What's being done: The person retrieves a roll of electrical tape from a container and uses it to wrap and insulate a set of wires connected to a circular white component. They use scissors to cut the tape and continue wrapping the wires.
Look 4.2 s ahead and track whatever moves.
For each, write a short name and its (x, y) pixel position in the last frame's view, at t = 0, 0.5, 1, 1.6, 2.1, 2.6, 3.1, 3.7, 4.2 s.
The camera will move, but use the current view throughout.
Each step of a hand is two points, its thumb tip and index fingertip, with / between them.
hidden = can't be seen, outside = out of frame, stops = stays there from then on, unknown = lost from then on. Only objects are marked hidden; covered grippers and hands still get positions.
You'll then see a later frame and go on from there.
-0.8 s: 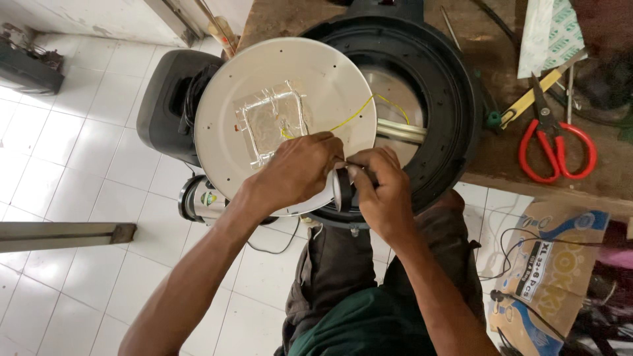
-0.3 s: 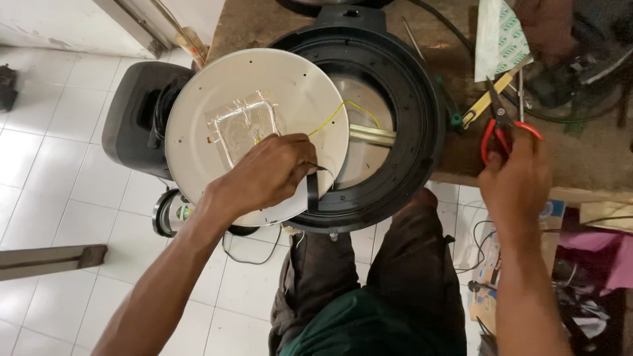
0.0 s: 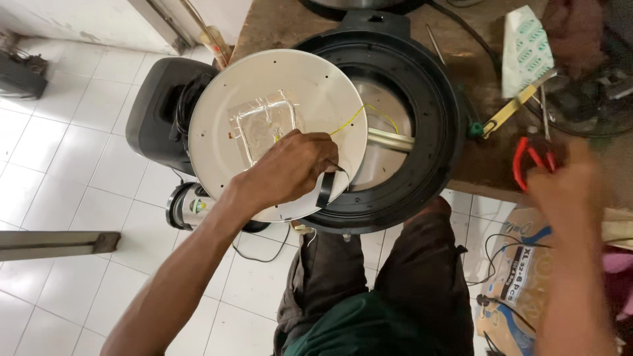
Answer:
red-handled scissors: (537, 158) (395, 238) (390, 224) (388, 213) (394, 210) (529, 145) (532, 150) stops
roll of black electrical tape: (325, 190) (333, 191) (340, 188) (337, 186) (341, 188) (347, 196) (347, 196) (354, 193) (417, 170)
thin black wire: (337, 167) (344, 172) (352, 170) (351, 172) (348, 161) (337, 161) (337, 161) (338, 170) (331, 173)
left hand: (325, 163)/(329, 172) (311, 165)/(334, 173) (322, 167)/(340, 176) (315, 171)/(340, 177) (333, 159)/(335, 168) (320, 151)/(322, 162) (328, 162)/(331, 161) (336, 177)/(334, 168) (319, 148)/(323, 122)
right hand: (540, 172)/(547, 147) (387, 254)/(393, 226) (384, 236)/(392, 215) (380, 227)/(386, 208) (388, 234)/(398, 204) (537, 154)/(540, 142) (337, 164)/(342, 165) (346, 199)/(363, 167) (427, 171)/(443, 147)

